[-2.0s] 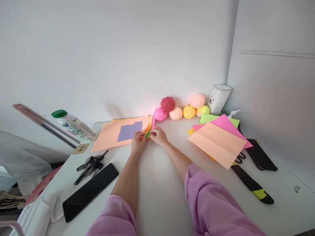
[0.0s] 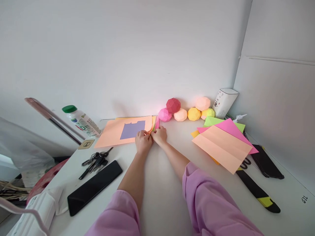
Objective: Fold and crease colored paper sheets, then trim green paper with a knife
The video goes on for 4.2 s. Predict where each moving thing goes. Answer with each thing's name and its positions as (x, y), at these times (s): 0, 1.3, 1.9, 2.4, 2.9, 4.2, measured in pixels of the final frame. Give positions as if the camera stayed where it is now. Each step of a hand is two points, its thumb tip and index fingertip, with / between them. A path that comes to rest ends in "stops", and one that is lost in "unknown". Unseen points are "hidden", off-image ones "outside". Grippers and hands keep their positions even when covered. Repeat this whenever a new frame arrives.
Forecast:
lime green paper sheet: hidden (153, 129) (154, 128) (154, 128) hidden (158, 122)

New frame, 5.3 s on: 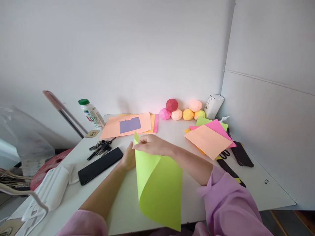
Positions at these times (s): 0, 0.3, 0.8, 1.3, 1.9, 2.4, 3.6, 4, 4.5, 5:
lime green paper sheet: (158, 184) (163, 179) (182, 175) (183, 177) (179, 175) (178, 180) (178, 183) (180, 175) (177, 181) (178, 183)
pile of creased colored paper squares: (209, 139) (209, 139) (209, 135) (206, 133) stops
left hand: (138, 141)/(149, 145) (140, 150)/(144, 150) (150, 157)/(147, 151) (154, 163)/(154, 159) (154, 178)/(162, 166) (155, 175)/(160, 169) (155, 172)/(157, 175) (149, 160)/(157, 159) (154, 168)/(159, 160) (165, 188)/(168, 177)
right hand: (135, 150)/(146, 147) (164, 162)/(163, 156) (201, 147)/(200, 142) (207, 154)/(199, 140) (203, 143)/(200, 136) (205, 146)/(198, 136) (160, 226)/(167, 218) (177, 168)/(187, 166) (177, 168)/(186, 172) (179, 167)/(175, 158)

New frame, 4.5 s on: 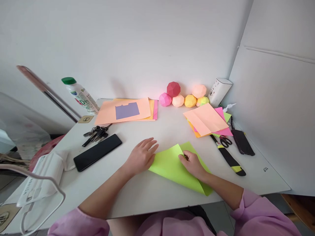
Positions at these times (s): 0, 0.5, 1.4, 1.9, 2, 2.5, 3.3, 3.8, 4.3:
lime green paper sheet: (178, 168) (179, 169) (181, 174) (181, 175) (181, 175) (182, 172) stops
left hand: (155, 155)/(160, 148) (166, 175)/(170, 164) (166, 180)/(165, 163) (167, 187)/(162, 162) (167, 187)/(162, 161) (167, 187)/(162, 161) (165, 182)/(162, 159) stops
right hand: (179, 156)/(188, 160) (181, 155)/(177, 146) (182, 155)/(177, 155) (181, 154)/(176, 153) (181, 154)/(176, 153) (181, 155)/(175, 149) stops

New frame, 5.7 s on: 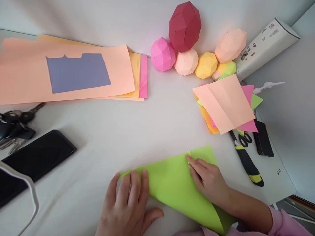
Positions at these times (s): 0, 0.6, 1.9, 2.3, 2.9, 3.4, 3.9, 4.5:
left hand: (159, 206)/(145, 174) (159, 206)/(145, 174) (160, 204)/(142, 170) (161, 225)/(143, 176) (152, 209)/(135, 175) (138, 181)/(122, 166) (163, 185)/(163, 160) outside/(201, 222)

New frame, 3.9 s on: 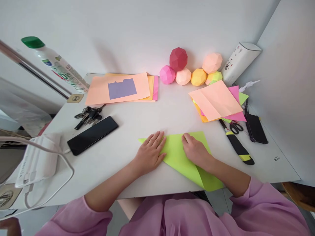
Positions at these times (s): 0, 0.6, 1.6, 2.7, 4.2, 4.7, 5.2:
lime green paper sheet: (181, 156) (181, 156) (182, 158) (182, 157) (185, 147) (185, 151) (185, 150)
left hand: (165, 153)/(166, 138) (182, 200)/(192, 179) (161, 155)/(145, 142) (165, 155)/(153, 138) (154, 140)/(150, 128) (142, 132)/(139, 123) (141, 131)/(138, 122)
right hand: (188, 144)/(181, 140) (188, 145)/(181, 141) (190, 146)/(181, 141) (191, 149)/(183, 142) (169, 155)/(162, 150) (159, 148)/(149, 140) (155, 148)/(148, 140)

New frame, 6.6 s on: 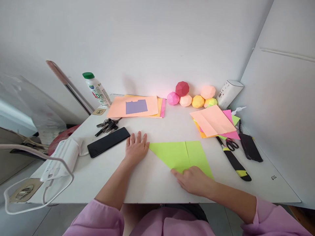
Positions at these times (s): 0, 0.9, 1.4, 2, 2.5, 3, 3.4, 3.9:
lime green paper sheet: (183, 159) (182, 161) (184, 161) (183, 161) (182, 161) (183, 161) (182, 158) (173, 171)
left hand: (148, 142)/(145, 135) (149, 144)/(144, 136) (147, 144)/(140, 134) (143, 140)/(142, 132) (160, 149)/(160, 141) (162, 153)/(161, 142) (159, 149)/(162, 141) (162, 165)/(164, 152)
right hand: (180, 179)/(173, 171) (171, 171)/(167, 159) (172, 172)/(167, 159) (172, 172)/(167, 159) (179, 159)/(175, 157) (185, 151)/(185, 142) (180, 159)/(179, 158) (174, 180)/(171, 176)

